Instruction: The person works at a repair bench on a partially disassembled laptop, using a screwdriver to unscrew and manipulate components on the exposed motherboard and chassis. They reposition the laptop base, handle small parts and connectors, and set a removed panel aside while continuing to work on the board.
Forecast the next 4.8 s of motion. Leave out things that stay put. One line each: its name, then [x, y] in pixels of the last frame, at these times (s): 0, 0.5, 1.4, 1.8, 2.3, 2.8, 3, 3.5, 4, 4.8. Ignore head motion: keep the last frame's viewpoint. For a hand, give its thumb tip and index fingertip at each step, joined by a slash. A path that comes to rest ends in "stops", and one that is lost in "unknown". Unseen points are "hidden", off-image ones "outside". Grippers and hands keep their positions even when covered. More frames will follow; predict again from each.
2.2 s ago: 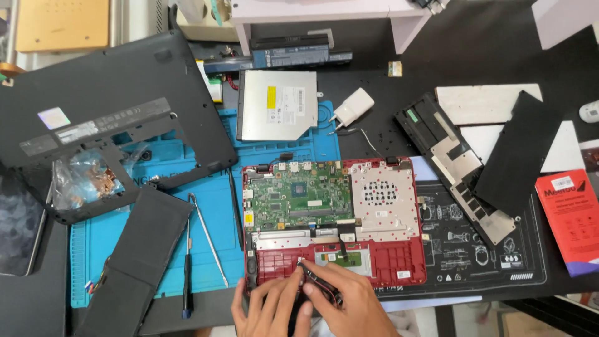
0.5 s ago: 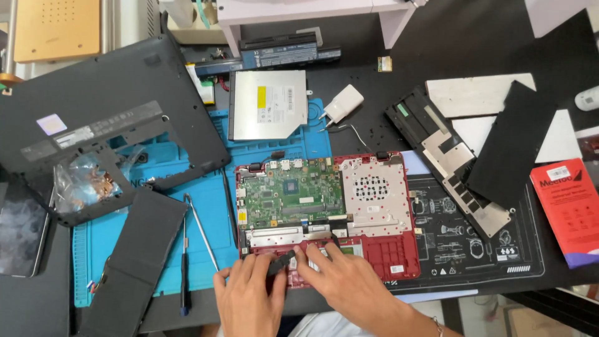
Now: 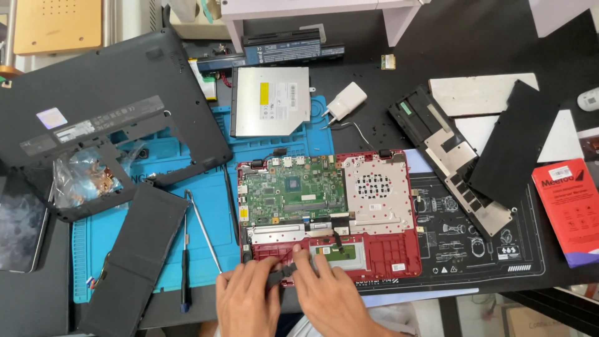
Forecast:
black laptop speaker with wire: [279, 275] [271, 274] [269, 264] [268, 261] [273, 241] [276, 241] [276, 243] [267, 249] [206, 259] [206, 284]
left hand: [276, 287]/[275, 259] [270, 285]/[266, 256] [270, 276]/[264, 258] [269, 273]/[261, 255] [265, 257]/[261, 242] [265, 255]/[261, 241] [266, 256]/[262, 241] [261, 262]/[256, 250] [231, 261]/[223, 266] [226, 256]/[220, 252]
right hand: [308, 285]/[307, 266] [303, 289]/[301, 251] [314, 293]/[299, 249] [320, 280]/[305, 248] [322, 271]/[308, 259] [307, 275]/[285, 254] [306, 276]/[286, 251] [311, 274]/[290, 250] [309, 280]/[288, 249] [289, 284]/[270, 251]

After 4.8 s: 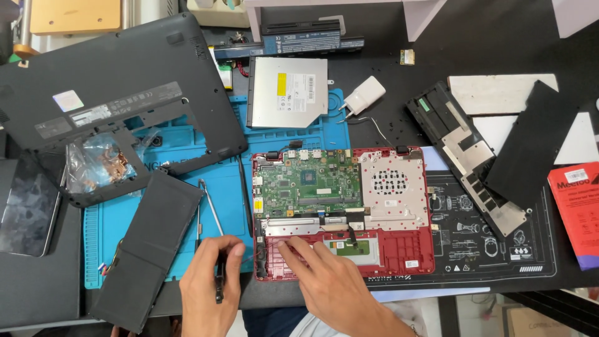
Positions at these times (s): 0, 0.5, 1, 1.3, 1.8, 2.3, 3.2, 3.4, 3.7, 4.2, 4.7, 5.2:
black laptop speaker with wire: [220, 273] [226, 267] [256, 266] [261, 252] [268, 245] [264, 225] [245, 285] [257, 299] [280, 298] [289, 293] [317, 309] [315, 303]
left hand: [241, 246]/[235, 242] [249, 238]/[244, 235] [252, 264]/[246, 252] [257, 253]/[250, 241] [264, 254]/[255, 238] [268, 234]/[261, 227] [259, 286]/[248, 272] [266, 289]/[258, 281] [279, 291]/[271, 277] [277, 281]/[271, 258] [318, 295]/[308, 279] [325, 296]/[315, 273]
right hand: [302, 277]/[285, 244] [296, 276]/[276, 243] [299, 276]/[275, 240] [298, 274]/[278, 239] [301, 273]/[286, 251] [301, 277]/[281, 245] [299, 276]/[275, 246] [298, 274]/[276, 242] [294, 275]/[273, 242] [315, 282]/[292, 254] [339, 275]/[324, 257] [327, 291]/[312, 257]

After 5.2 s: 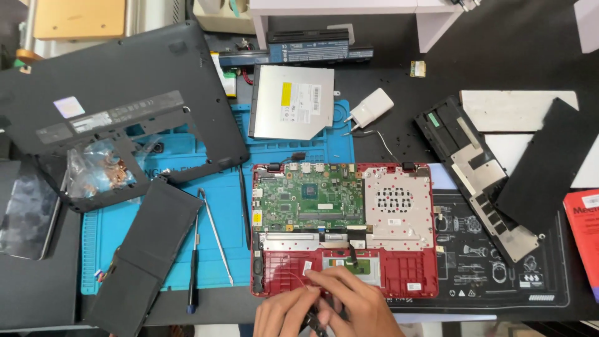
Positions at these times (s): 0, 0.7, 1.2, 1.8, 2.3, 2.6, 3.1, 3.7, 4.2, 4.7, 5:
black laptop speaker with wire: [314, 323] [359, 322] [393, 322] [364, 305] [365, 291] [360, 284] [365, 290] [368, 282] [370, 276] stops
left hand: [325, 315]/[315, 291] [357, 320]/[361, 314] [386, 314]/[391, 282] [331, 295]/[318, 264] [303, 277]/[300, 251] [302, 283]/[304, 256] [311, 283]/[310, 256] [322, 280]/[314, 250] [326, 286]/[317, 247] [325, 289]/[319, 253] [318, 294]/[317, 259]
right hand: [327, 310]/[312, 274] [332, 301]/[327, 273] [403, 305]/[378, 280] [385, 285]/[376, 274] [353, 283]/[358, 277] [361, 278]/[365, 275] [366, 254]/[370, 249] [358, 263]/[361, 254] [355, 263]/[357, 252] [356, 261]/[358, 253] [361, 265]/[361, 255]

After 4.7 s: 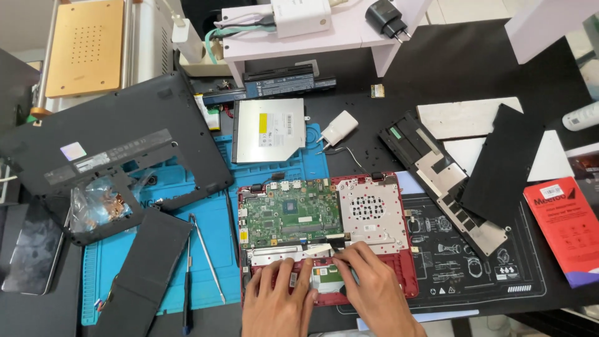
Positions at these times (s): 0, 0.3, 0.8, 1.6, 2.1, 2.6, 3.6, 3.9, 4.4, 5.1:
black laptop speaker with wire: [352, 274] [354, 277] [355, 279] [355, 296] [360, 287] [366, 279] [372, 280] [368, 276] [376, 282] [373, 287]
left hand: [313, 293]/[306, 259] [308, 299]/[306, 266] [317, 295]/[315, 255] [342, 303]/[329, 261] [347, 300]/[342, 259] [353, 295]/[339, 256] [345, 284]/[350, 255] [350, 284]/[357, 249] [356, 284]/[359, 250] [348, 288]/[360, 250]
right hand: [339, 264]/[340, 256] [344, 267]/[343, 258] [345, 265]/[344, 258] [356, 258]/[360, 255] [364, 258]/[366, 253] [371, 254]/[376, 251] [380, 266]/[376, 253] [378, 263]/[376, 252] [384, 270]/[382, 257] [381, 274]/[377, 260]

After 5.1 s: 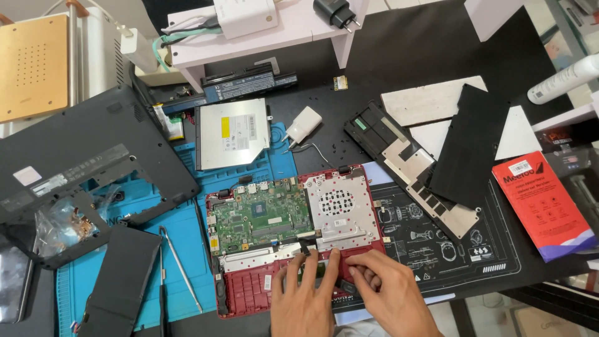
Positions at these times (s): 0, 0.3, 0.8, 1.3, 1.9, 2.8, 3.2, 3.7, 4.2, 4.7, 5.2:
black laptop speaker with wire: [348, 286] [346, 290] [346, 290] [343, 287] [343, 286] [331, 288] stops
left hand: [324, 289]/[332, 250] [325, 288]/[332, 250] [328, 296]/[333, 254] [331, 293]/[331, 250] [328, 294]/[331, 250] [259, 304]/[245, 265] [235, 316]/[235, 267] [183, 313]/[247, 285] [196, 302]/[250, 299] [219, 314]/[254, 292] [200, 246]/[269, 253]
right hand: [355, 272]/[350, 258] [351, 275]/[347, 261] [352, 276]/[346, 262] [351, 278]/[347, 257] [350, 278]/[342, 257] [338, 267]/[335, 256] [305, 290]/[306, 261] [324, 302]/[318, 280] [333, 317]/[326, 290] [336, 324]/[344, 309] [371, 297]/[374, 290]

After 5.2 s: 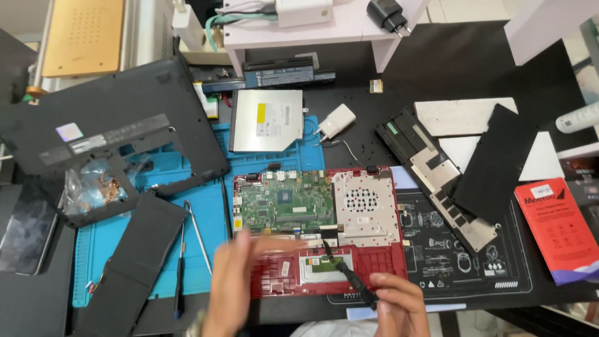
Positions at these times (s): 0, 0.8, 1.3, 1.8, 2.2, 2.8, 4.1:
left hand: [239, 228]/[298, 245] [352, 198]/[395, 230] [333, 205]/[378, 233] [324, 310]/[310, 270] [249, 285]/[200, 267] [342, 273]/[347, 248] [347, 283]/[351, 250]
right hand: [385, 302]/[389, 295] [370, 284]/[373, 273] [364, 270]/[366, 261] [356, 260]/[360, 250] [357, 264]/[360, 253] [364, 267]/[365, 256] [366, 272]/[367, 261]

